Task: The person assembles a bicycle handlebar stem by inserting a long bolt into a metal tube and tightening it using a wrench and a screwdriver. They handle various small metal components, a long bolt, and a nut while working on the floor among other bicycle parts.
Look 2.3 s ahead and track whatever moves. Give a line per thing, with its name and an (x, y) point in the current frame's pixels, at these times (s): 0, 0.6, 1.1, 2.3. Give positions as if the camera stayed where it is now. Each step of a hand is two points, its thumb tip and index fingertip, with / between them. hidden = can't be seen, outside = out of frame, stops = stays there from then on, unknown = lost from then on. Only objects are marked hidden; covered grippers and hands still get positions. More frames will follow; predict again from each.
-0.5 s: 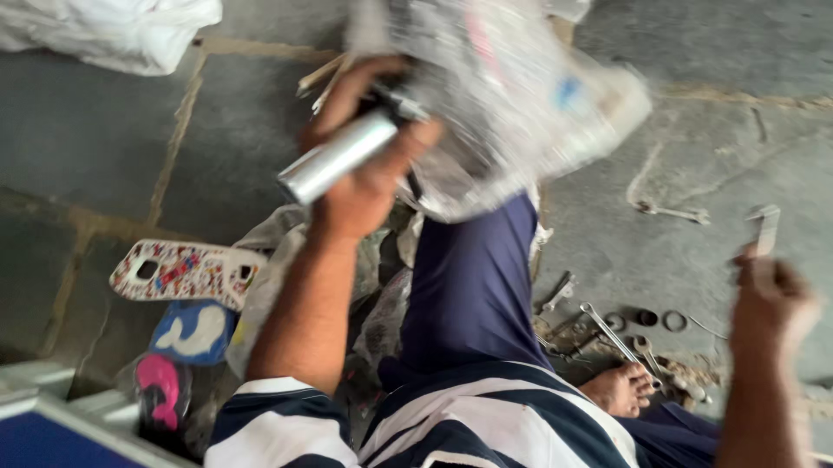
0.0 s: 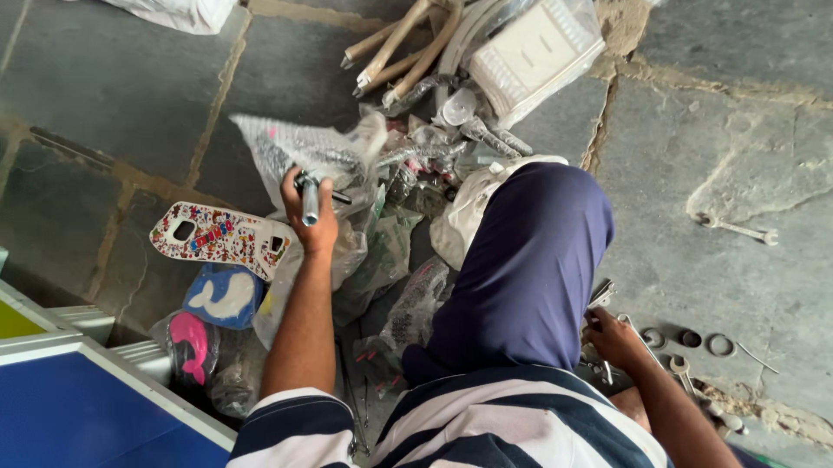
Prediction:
bubble-wrapped handlebar stem: (314, 166) (347, 185) stops
clear plastic bag with metal part: (413, 307) (432, 286) (429, 277) (688, 244)
left hand: (333, 179)/(299, 167) (430, 303)/(439, 283) (409, 283)/(413, 276) (430, 312)/(421, 300)
right hand: (585, 329)/(588, 315) (604, 338)/(609, 328) (651, 291)/(665, 272) (663, 233)/(671, 231)

